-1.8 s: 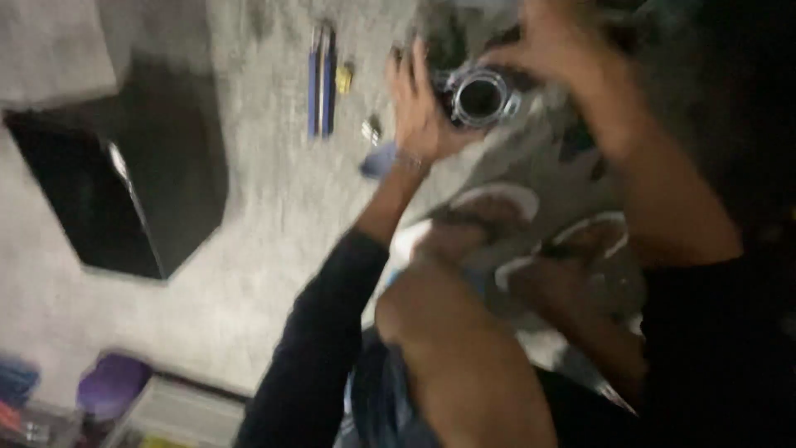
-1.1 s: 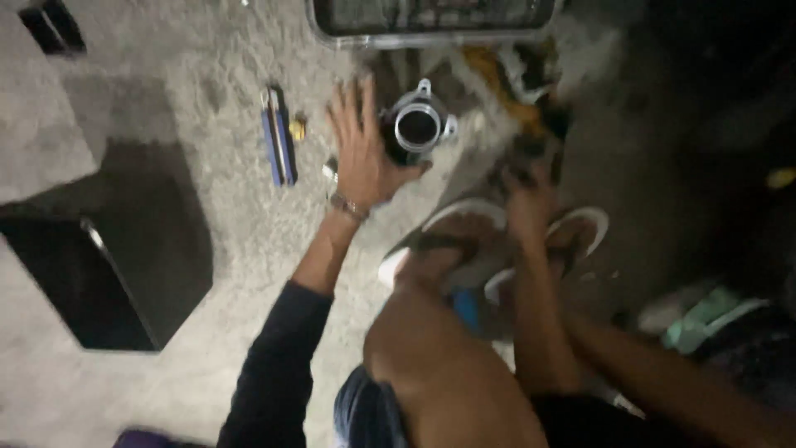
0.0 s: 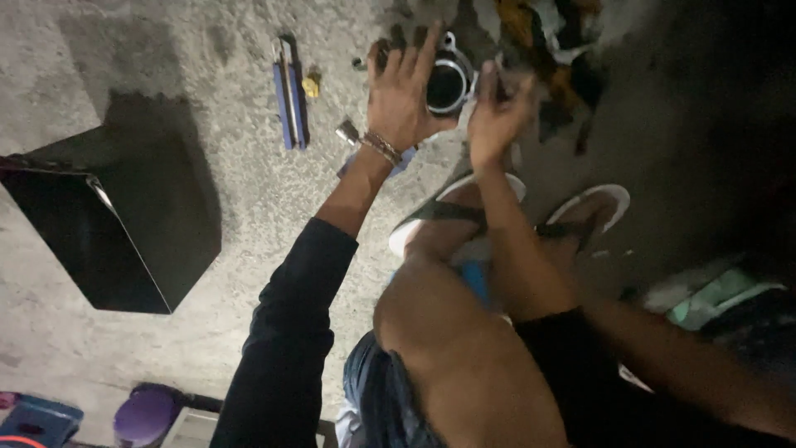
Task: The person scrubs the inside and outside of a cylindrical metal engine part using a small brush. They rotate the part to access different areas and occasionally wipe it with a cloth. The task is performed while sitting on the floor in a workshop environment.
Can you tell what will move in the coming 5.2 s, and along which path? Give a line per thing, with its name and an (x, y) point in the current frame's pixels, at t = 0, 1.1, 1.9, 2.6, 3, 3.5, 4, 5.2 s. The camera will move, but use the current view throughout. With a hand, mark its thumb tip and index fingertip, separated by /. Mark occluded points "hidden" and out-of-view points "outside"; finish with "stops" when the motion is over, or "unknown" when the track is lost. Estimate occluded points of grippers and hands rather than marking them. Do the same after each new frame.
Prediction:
small dark scrubbing tool: (495, 85) (553, 111) (532, 162) (530, 169) (471, 170) (481, 165) (488, 128) (475, 119)
left hand: (455, 114)/(432, 28) (346, 97)/(329, 93) (379, 126)/(333, 91) (474, 188)/(469, 168) (460, 172)/(443, 147) (417, 139)/(402, 133) (453, 124)/(408, 59) (460, 124)/(405, 59)
right hand: (488, 78)/(498, 81) (557, 110)/(561, 95) (520, 163)/(529, 155) (510, 166)/(527, 154) (466, 175)/(490, 146) (472, 147)/(481, 145) (475, 130)/(470, 125) (469, 124)/(470, 122)

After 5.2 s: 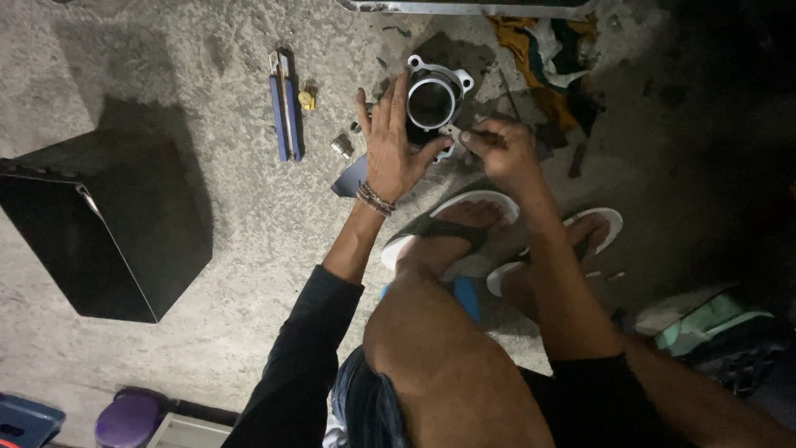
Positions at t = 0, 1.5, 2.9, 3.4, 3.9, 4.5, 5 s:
small dark scrubbing tool: (474, 137) (475, 133) (477, 126) (478, 123) stops
left hand: (458, 142)/(405, 76) (464, 134)/(404, 72) (471, 139)/(402, 69) (471, 136)/(400, 69) (469, 135)/(400, 71) (469, 133)/(402, 69) (468, 127)/(397, 70)
right hand: (467, 142)/(468, 140) (471, 144)/(466, 137) (467, 131)/(471, 134) (467, 127)/(474, 128) (467, 128)/(470, 128) (465, 126)/(469, 130) (466, 120)/(471, 119)

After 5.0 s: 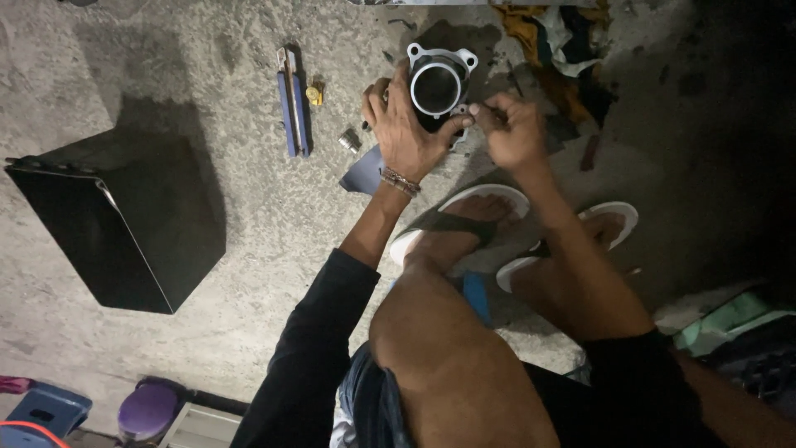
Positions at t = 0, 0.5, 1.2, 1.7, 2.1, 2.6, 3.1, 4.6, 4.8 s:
small dark scrubbing tool: (486, 111) (495, 109) (538, 104) (491, 96) (487, 96) (490, 97) (488, 89) stops
left hand: (478, 120)/(407, 62) (480, 119)/(409, 62) (472, 112)/(403, 58) (465, 107)/(413, 59) (471, 101)/(411, 60) stops
right hand: (477, 113)/(482, 112) (485, 112)/(486, 110) (535, 115)/(537, 107) (482, 96)/(481, 86) (479, 94)/(478, 85) (480, 94)/(482, 85) (480, 92)/(482, 81) (481, 88)/(485, 70) (478, 81)/(483, 72)

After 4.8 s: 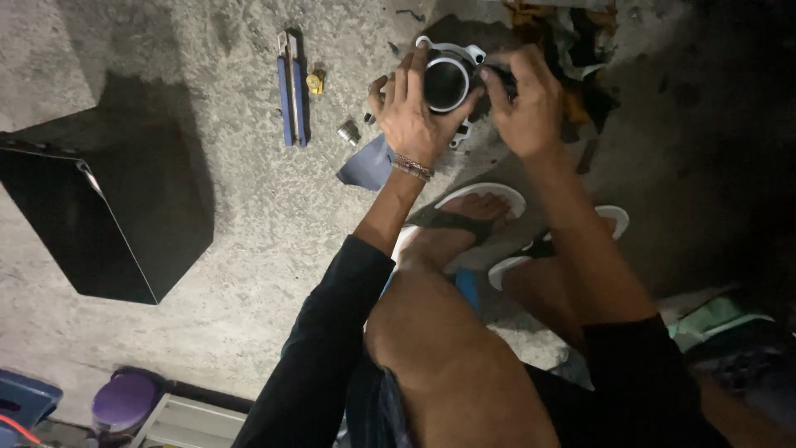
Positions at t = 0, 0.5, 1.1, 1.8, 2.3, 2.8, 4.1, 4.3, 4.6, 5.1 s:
small dark scrubbing tool: (496, 73) (499, 88) (528, 105) (467, 142) (461, 141) (463, 141) (465, 139) (481, 132) (467, 141) (466, 144)
left hand: (481, 90)/(418, 41) (486, 96)/(420, 43) (463, 119)/(465, 28) (452, 146)/(375, 99) (449, 140)/(402, 112) (452, 134)/(407, 113) stops
right hand: (487, 71)/(493, 61) (498, 86)/(500, 86) (515, 106)/(527, 95) (462, 155)/(470, 139) (451, 142)/(456, 137) (458, 140)/(460, 137) (460, 140)/(459, 141) (475, 130)/(481, 131) (458, 141)/(462, 141) (456, 144)/(457, 146)

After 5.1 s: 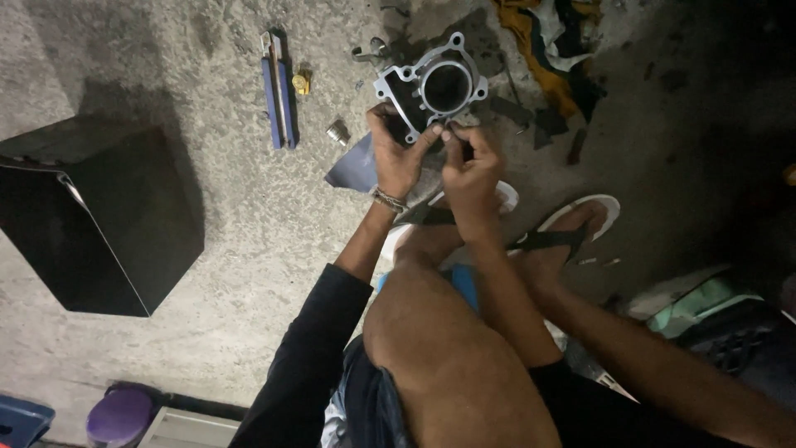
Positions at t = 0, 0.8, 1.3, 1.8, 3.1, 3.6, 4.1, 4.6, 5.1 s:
small dark scrubbing tool: (455, 134) (495, 120) (488, 113) (487, 113) (483, 111) (485, 111) (489, 118) (482, 117) (489, 111)
left hand: (441, 127)/(396, 112) (442, 125)/(389, 106) (460, 131)/(393, 75) (474, 114)/(435, 53) (468, 106)/(431, 52) (468, 109)/(431, 52) stops
right hand: (445, 134)/(447, 137) (482, 116)/(493, 115) (482, 121)/(488, 101) (482, 115)/(483, 109) (476, 113)/(483, 113) (480, 114)/(485, 117) (478, 115)/(483, 116) (474, 119)/(478, 115) (481, 113)/(487, 101)

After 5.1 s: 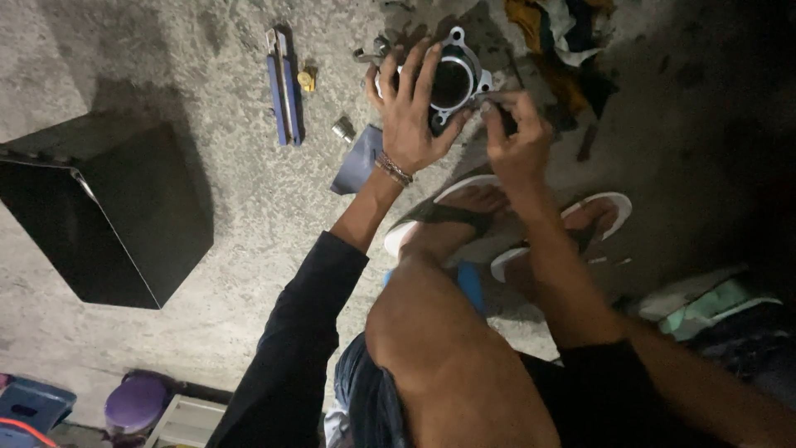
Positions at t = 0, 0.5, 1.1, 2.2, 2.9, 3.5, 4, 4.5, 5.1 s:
small dark scrubbing tool: (496, 109) (491, 98) (497, 99) (490, 93) (490, 102) (492, 95) (498, 94) (487, 99) (490, 100)
left hand: (471, 110)/(435, 51) (477, 105)/(437, 48) (475, 110)/(439, 49) (477, 107)/(437, 51) (477, 109)/(436, 51) (480, 112)/(437, 50) (486, 121)/(439, 50) stops
right hand: (489, 112)/(494, 100) (495, 98)/(491, 95) (485, 102)/(488, 90) (491, 99)/(485, 94) (486, 95)/(492, 105) (485, 98)/(486, 95) (490, 103)/(488, 93) (479, 94)/(485, 101) (479, 105)/(484, 99)

